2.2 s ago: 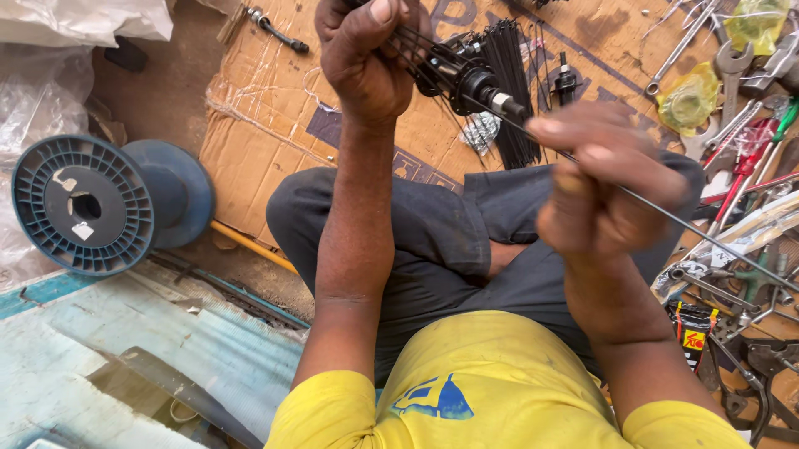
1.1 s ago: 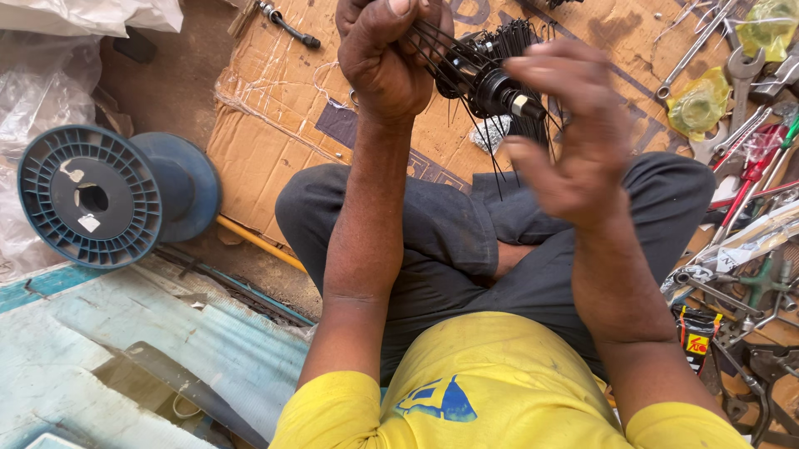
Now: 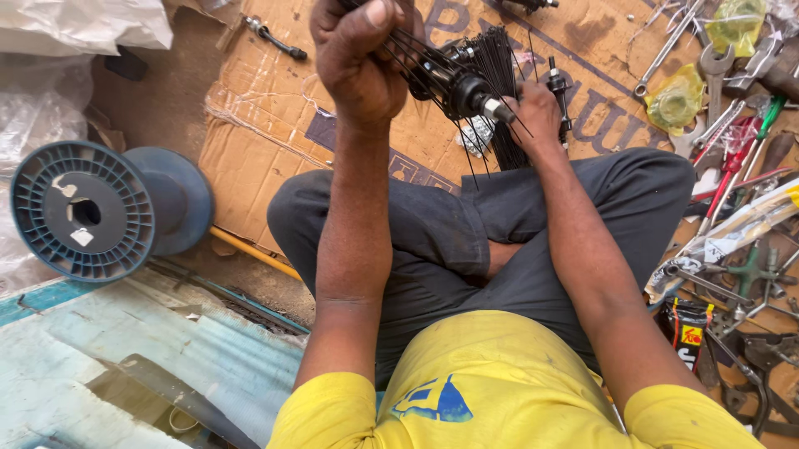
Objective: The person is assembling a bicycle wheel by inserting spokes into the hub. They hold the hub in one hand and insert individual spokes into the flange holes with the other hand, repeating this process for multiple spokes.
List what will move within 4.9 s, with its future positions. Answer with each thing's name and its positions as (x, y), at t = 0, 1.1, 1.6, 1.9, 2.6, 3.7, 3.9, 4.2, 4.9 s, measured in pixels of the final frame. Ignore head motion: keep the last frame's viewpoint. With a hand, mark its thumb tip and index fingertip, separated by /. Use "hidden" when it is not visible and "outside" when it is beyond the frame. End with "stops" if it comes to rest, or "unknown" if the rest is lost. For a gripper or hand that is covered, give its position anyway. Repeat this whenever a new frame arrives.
single black spoke: hidden (603, 149) (550, 131) hidden hidden hidden hidden hidden hidden
bunch of black spokes: hidden hidden hidden hidden hidden (594, 62) (641, 64) (694, 152) (527, 158)
left hand: (374, 10)/(383, 19) (385, 18)/(401, 31) (384, 14)/(400, 28) (384, 12)/(395, 28) (404, 22)/(402, 37) (339, 1)/(341, 48) (345, 9)/(353, 38) (360, 6)/(373, 26) (379, 2)/(389, 22)
right hand: (505, 93)/(518, 91) (546, 133)/(582, 117) (509, 115)/(530, 85) (616, 66)/(630, 44) (505, 92)/(536, 58) (574, 64)/(568, 65) (643, 48)/(643, 55) (688, 159)/(689, 130) (507, 105)/(507, 89)

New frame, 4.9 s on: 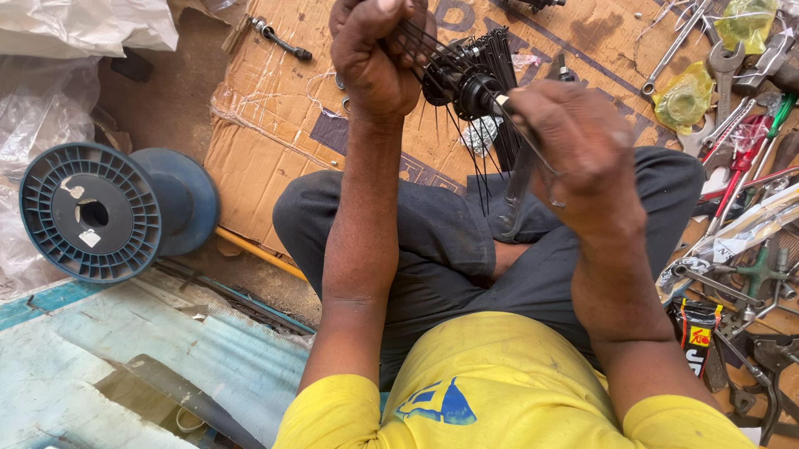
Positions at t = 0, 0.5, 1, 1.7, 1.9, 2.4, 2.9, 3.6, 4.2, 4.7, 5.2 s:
black bicycle hub with spokes: (463, 85) (466, 92) (468, 96) (456, 94) (457, 93) (459, 90) (461, 84) (460, 87) (460, 78) (470, 56) (476, 58)
bunch of black spokes: (531, 156) (633, 163) (575, 166) (663, 179) (663, 177) (644, 183) (638, 167) (665, 116) (646, 64) (680, 96) (629, 44)
left hand: (384, 3)/(394, 23) (372, 2)/(391, 19) (374, 5)/(394, 25) outside/(388, 12) outside/(386, 14) outside/(377, 22) outside/(383, 17) outside/(379, 23) outside/(372, 32) (342, 1)/(370, 21) outside/(373, 33)
right hand: (511, 103)/(511, 87) (619, 168)/(633, 139) (540, 126)/(537, 109) (633, 190)/(609, 148) (635, 192)/(607, 149) (611, 196)/(593, 159) (602, 162)/(587, 136) (641, 125)/(618, 98) (578, 74)/(603, 49) (654, 96)/(616, 75) (571, 38)/(571, 48)

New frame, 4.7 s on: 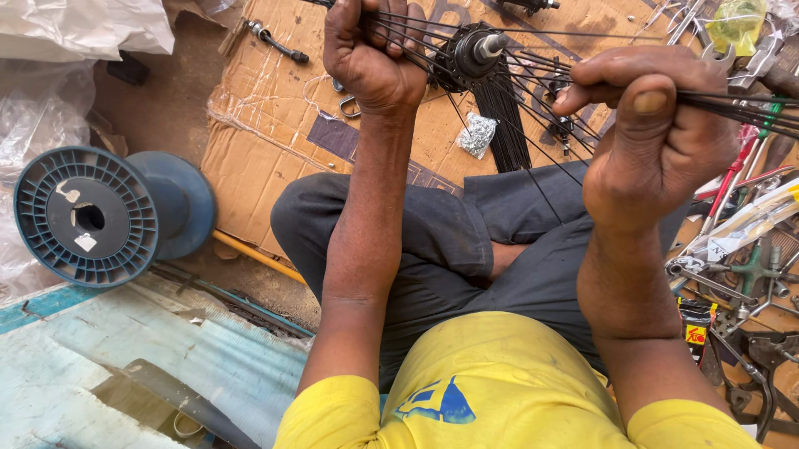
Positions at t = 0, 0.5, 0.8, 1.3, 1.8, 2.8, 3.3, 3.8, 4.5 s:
black bicycle hub with spokes: (468, 56) (474, 58) (473, 59) (476, 58) (476, 62) (482, 83) (483, 81) (484, 80) (474, 94)
bunch of black spokes: (680, 96) (628, 44) (665, 52) (678, 46) (664, 55) (634, 74) (635, 73) (588, 52) hidden
left hand: (339, 2)/(368, 21) outside/(371, 33) outside/(371, 34) outside/(380, 21) outside/(377, 40) outside/(404, 28) outside/(402, 31) outside/(404, 31) outside/(413, 27)
right hand: (654, 96)/(616, 75) (570, 38)/(570, 48) (651, 49)/(634, 52) (656, 46)/(622, 43) (522, 69)/(540, 62) (587, 98)/(558, 83) (598, 98)/(562, 81) (562, 99)/(548, 54) (516, 96)/(522, 83)

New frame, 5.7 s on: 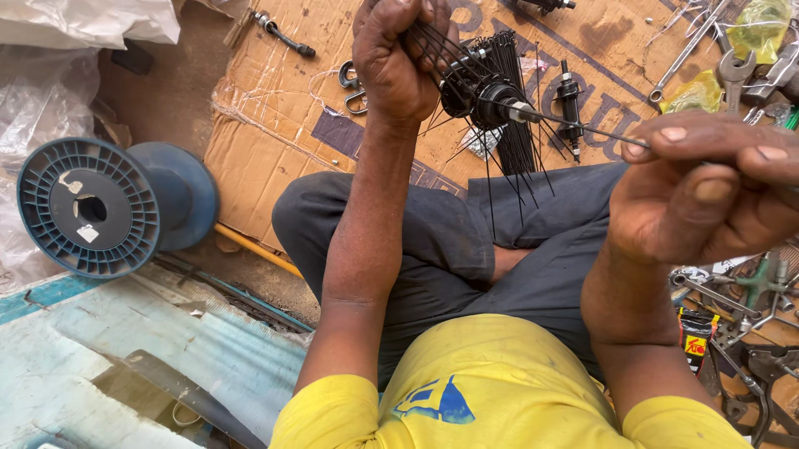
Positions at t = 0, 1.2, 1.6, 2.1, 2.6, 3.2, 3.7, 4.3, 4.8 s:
black bicycle hub with spokes: (484, 95) (501, 160) (539, 180) (602, 157) (586, 143) (653, 166) (617, 144) (601, 130) (615, 97)
left hand: outside/(417, 25) (539, 90)/(522, 109) (586, 111)/(566, 128) (577, 76)/(608, 68) (599, 96)/(621, 85) (638, 83)/(658, 73) (677, 32)/(680, 50) (679, 94)/outside (549, 79)/(567, 56)
right hand: (721, 186)/(756, 151) (519, 82)/(521, 99) (585, 51)/(557, 50) (634, 89)/(643, 51) (568, 131)/(576, 115) (630, 105)/(622, 106) (669, 73)/(674, 63) (681, 55)/(675, 28) (751, 58)/(742, 33)

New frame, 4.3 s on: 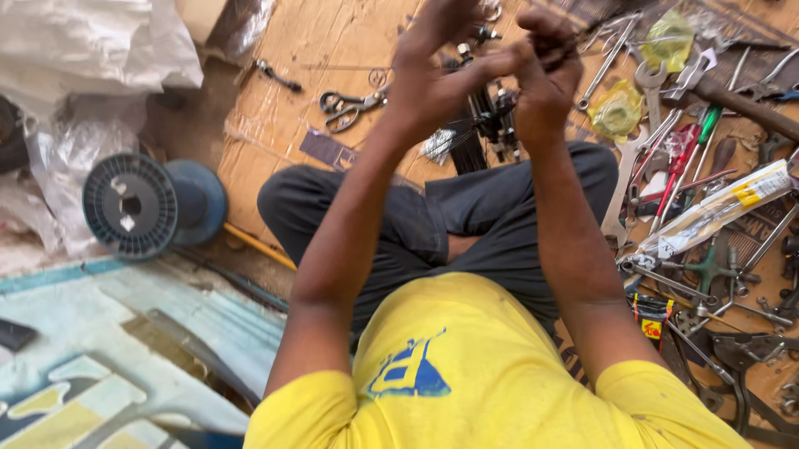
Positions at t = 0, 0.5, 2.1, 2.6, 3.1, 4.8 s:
black bicycle hub with spokes: (489, 110) (503, 85) (491, 77) (516, 69) hidden (435, 99)
left hand: (508, 64)/outside (466, 82)/(478, 62) (483, 119)/(482, 97) (493, 118)/(482, 107) (503, 52)/(487, 61) (422, 6)/(439, 30)
right hand: (528, 41)/(525, 23) (564, 32)/(555, 16) (630, 1)/(595, 9) unknown

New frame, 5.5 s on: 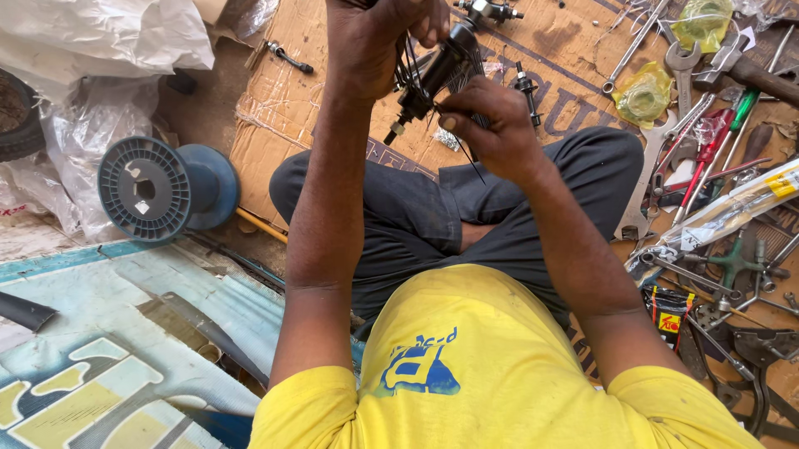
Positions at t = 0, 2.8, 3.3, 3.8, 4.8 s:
black bicycle hub with spokes: (436, 72) (264, 172) stops
bare black bicycle hub: (527, 97) (527, 97) (536, 74) (492, 45) (422, 67)
right hand: (441, 116)/(443, 110) (378, 211)/(370, 210) (544, 76)/(553, 51) (529, 51)/(535, 48) (504, 64)/(506, 69)

